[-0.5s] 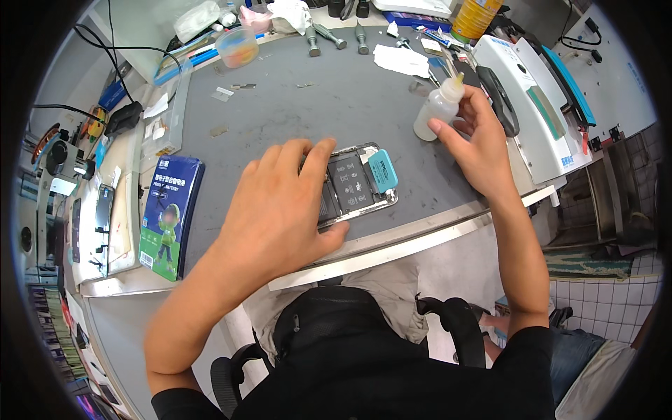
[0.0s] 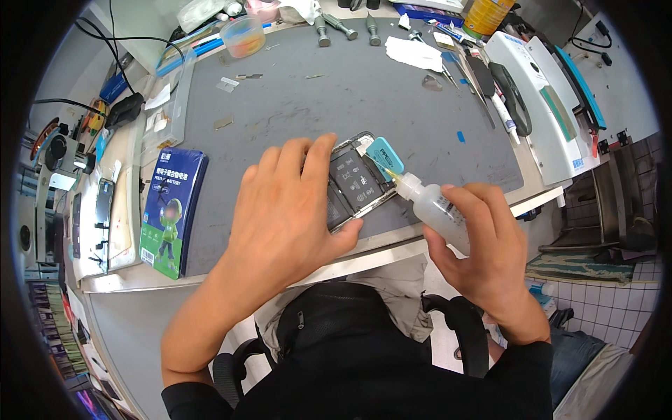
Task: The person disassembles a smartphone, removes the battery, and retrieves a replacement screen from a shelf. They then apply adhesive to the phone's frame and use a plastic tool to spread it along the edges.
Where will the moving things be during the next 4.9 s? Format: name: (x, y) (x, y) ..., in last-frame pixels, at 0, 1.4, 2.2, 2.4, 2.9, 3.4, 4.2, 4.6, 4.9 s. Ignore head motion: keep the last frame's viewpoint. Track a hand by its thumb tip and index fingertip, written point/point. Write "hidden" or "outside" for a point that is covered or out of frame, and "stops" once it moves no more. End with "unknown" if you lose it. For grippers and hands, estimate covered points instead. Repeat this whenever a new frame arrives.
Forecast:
opened smartphone with exposed battery: (332, 191) (332, 189) (332, 188) (332, 188) (334, 188) (334, 189) (348, 165) (346, 199) (350, 201)
translucent squeeze bottle with needle tip: (440, 213) (451, 243) (454, 240) (456, 238) (455, 240) (472, 245) (485, 108) (477, 108) (482, 111)
teal-handled pry tool: (383, 159) (380, 156) (382, 158) (382, 158) (387, 162) (385, 160) (396, 147) (406, 201) (409, 202)
right hand: (434, 231)/(445, 189) (453, 259)/(451, 218) (456, 259)/(458, 217) (454, 257)/(459, 212) (457, 260)/(458, 216) (472, 263)/(482, 218) (482, 114)/(488, 86) (471, 121)/(481, 91) (492, 170)/(496, 138)

